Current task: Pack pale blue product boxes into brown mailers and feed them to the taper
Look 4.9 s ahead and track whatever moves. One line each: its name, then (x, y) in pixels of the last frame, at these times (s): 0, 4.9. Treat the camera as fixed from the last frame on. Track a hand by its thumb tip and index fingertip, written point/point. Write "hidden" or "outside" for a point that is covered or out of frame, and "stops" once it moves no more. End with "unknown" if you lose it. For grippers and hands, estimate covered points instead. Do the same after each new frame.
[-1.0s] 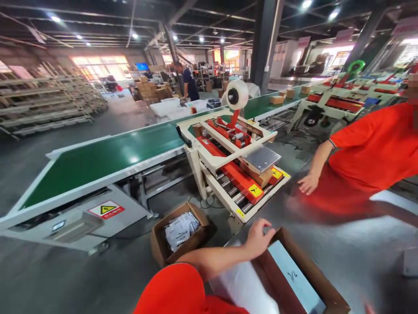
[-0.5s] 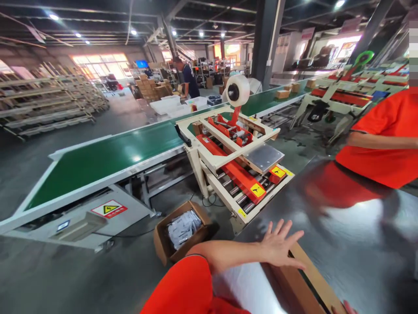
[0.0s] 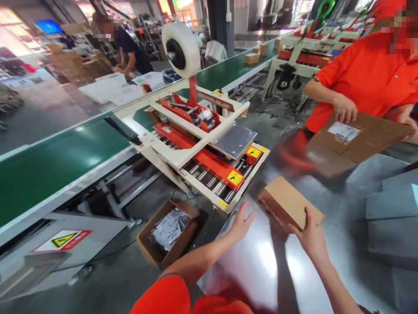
left hand: (252, 213)/(249, 202) (257, 246)/(262, 235)
right hand: (291, 219)/(306, 207) (258, 176)/(267, 161)

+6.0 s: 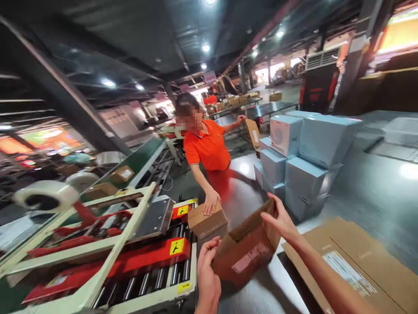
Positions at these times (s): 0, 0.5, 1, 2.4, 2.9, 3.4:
brown cardboard mailer: (247, 249) (224, 273) (221, 253) (227, 256) (224, 259) (200, 215)
left hand: (214, 243)/(215, 242) (205, 256)/(201, 251) (197, 290)/(193, 266) (208, 244)/(209, 241) (224, 246)/(218, 228) (204, 264)/(200, 250)
right hand: (260, 216)/(265, 198) (248, 269)/(242, 266) (225, 236)/(227, 238) unknown

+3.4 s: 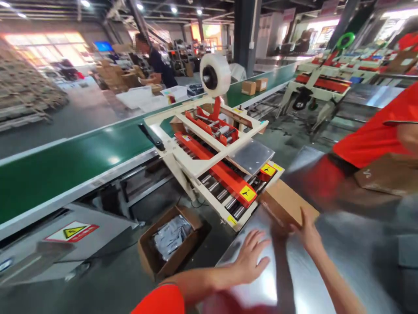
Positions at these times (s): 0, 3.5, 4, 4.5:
left hand: (270, 262)/(272, 243) (279, 263)/(285, 259) (295, 313)/(285, 309) (298, 265)/(291, 235)
right hand: (294, 225)/(302, 211) outside unknown

